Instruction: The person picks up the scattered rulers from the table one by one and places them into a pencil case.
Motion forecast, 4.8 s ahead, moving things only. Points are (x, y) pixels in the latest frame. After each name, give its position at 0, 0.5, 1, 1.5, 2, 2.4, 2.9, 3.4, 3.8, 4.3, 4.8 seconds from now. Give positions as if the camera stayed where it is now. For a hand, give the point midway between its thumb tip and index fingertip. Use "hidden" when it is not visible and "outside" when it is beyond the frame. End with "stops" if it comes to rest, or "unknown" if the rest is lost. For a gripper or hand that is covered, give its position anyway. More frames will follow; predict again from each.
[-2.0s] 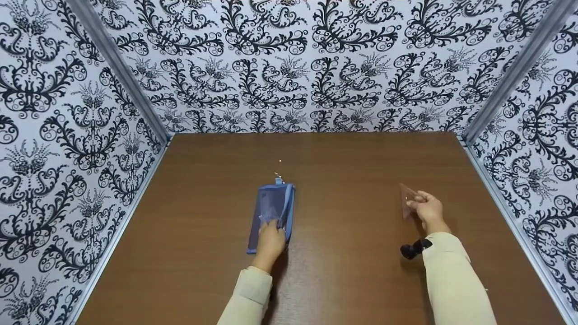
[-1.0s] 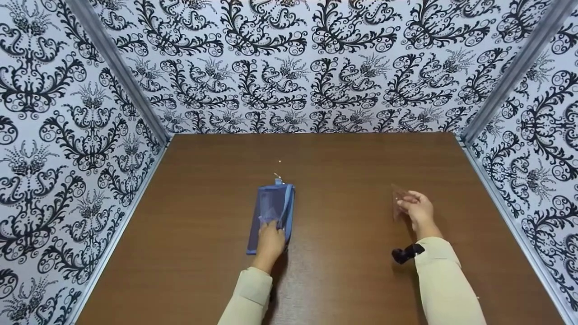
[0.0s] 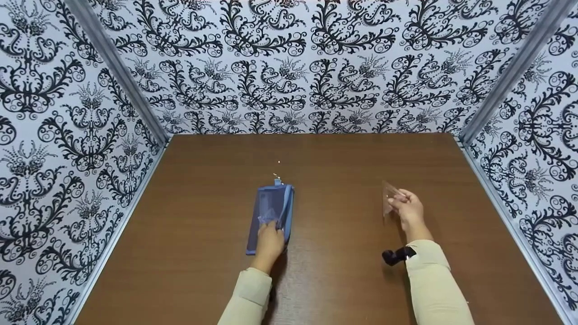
clear triangular ruler: (388, 198) (381, 197) (373, 197) (364, 197) (355, 197) (347, 198) (337, 198) (328, 200) (322, 201) (313, 204) (306, 208)
right hand: (397, 198) (389, 197) (379, 198) (370, 198) (361, 198) (354, 198) (343, 198) (335, 199) (328, 201) (319, 205) (311, 207)

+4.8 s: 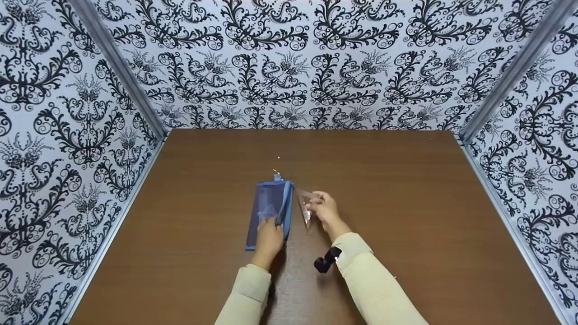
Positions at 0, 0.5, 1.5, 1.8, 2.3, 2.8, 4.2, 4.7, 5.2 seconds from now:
clear triangular ruler: (305, 204) (300, 207) (289, 207) (286, 208) (283, 208) (281, 208) hidden hidden hidden
right hand: (311, 203) (305, 206) (292, 208) (289, 208) stops

